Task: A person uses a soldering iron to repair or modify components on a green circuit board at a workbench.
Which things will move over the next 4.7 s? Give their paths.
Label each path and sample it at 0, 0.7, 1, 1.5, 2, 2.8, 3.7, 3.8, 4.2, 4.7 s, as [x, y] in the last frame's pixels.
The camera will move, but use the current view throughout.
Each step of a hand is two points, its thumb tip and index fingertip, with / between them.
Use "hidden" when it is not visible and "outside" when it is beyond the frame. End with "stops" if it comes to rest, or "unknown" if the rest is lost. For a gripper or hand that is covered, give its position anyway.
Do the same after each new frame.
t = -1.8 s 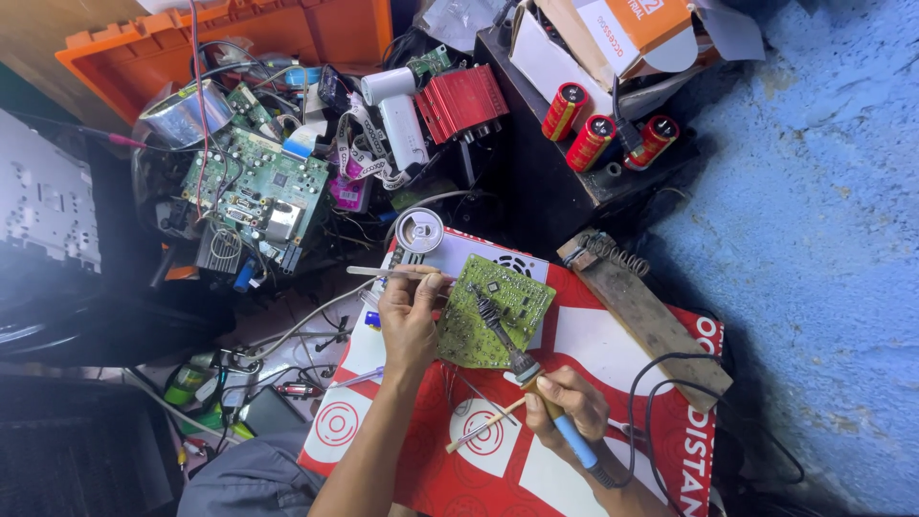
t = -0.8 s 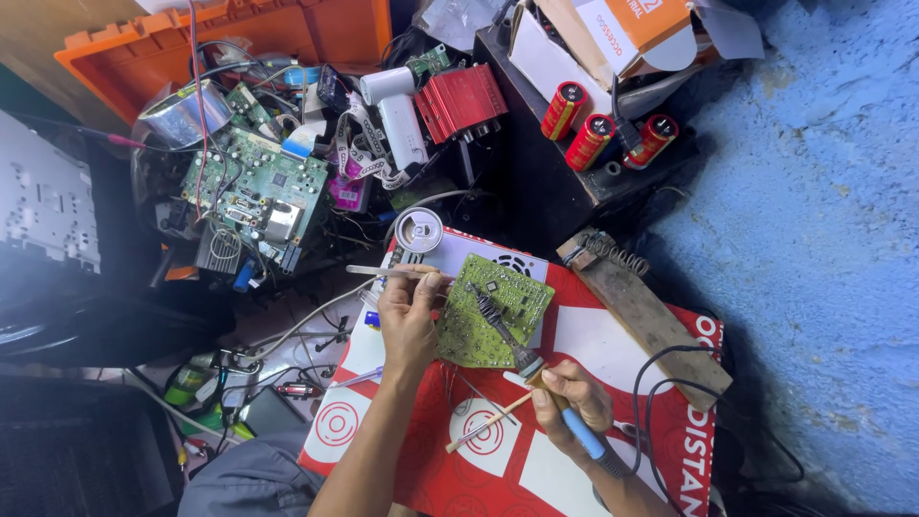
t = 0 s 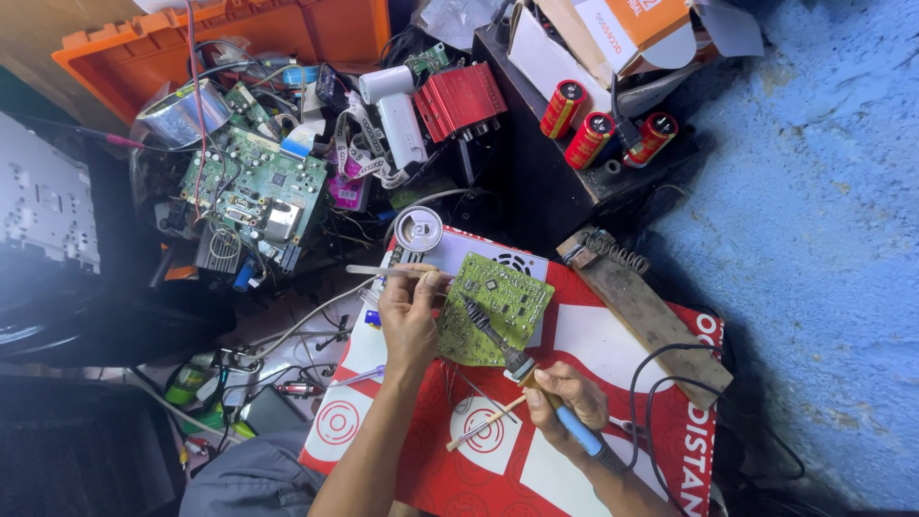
soldering iron with blue handle: [533, 381] [537, 383] [525, 387] [525, 387] [521, 386] [543, 371] [561, 362] [566, 358] [553, 368] [535, 378]
right hand: [532, 389]/[537, 382] [533, 398]/[541, 392] [521, 400]/[529, 392] [520, 398]/[529, 392] [510, 397]/[517, 393] [538, 394]/[548, 380] [568, 376]/[572, 368] [570, 370]/[577, 363] [550, 380]/[564, 375] [527, 392]/[540, 389]

